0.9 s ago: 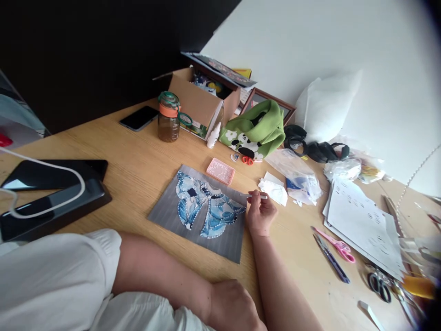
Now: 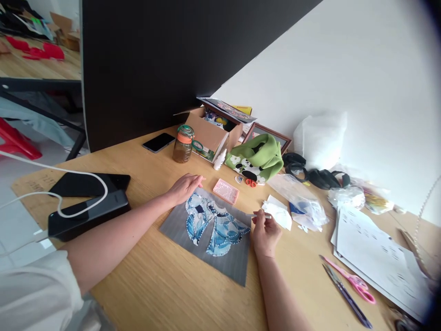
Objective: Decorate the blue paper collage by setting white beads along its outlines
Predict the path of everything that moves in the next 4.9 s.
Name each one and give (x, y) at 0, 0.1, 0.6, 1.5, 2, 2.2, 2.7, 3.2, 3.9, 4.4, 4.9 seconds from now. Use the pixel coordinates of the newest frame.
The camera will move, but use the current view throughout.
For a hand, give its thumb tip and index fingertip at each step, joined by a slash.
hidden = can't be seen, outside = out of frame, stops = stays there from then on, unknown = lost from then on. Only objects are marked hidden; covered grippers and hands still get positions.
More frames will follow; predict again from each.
white bead picker pen: (260, 216) (259, 215) (259, 215) (256, 215) (254, 209) (254, 196) (248, 193) stops
left hand: (202, 176)/(206, 184) (201, 178)/(204, 186) (194, 172)/(200, 185) (193, 170)/(199, 185) (194, 170)/(200, 183) stops
right hand: (261, 209)/(253, 215) (260, 208)/(253, 214) (259, 208)/(252, 214) (257, 209)/(251, 215) (255, 202)/(250, 207) (255, 190)/(252, 195) (249, 188)/(246, 195) (243, 190)/(241, 195) stops

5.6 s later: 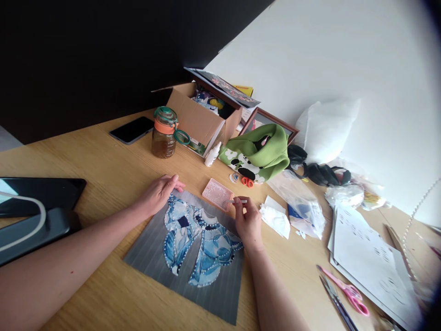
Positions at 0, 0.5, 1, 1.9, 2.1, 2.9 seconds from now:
white bead picker pen: (239, 201) (239, 201) (255, 209) (247, 240) (247, 240) (243, 238)
right hand: (237, 198)/(234, 203) (237, 199)/(234, 203) (259, 204)/(253, 209) (248, 237)/(242, 238) (247, 236)/(241, 237) (243, 235)/(239, 236)

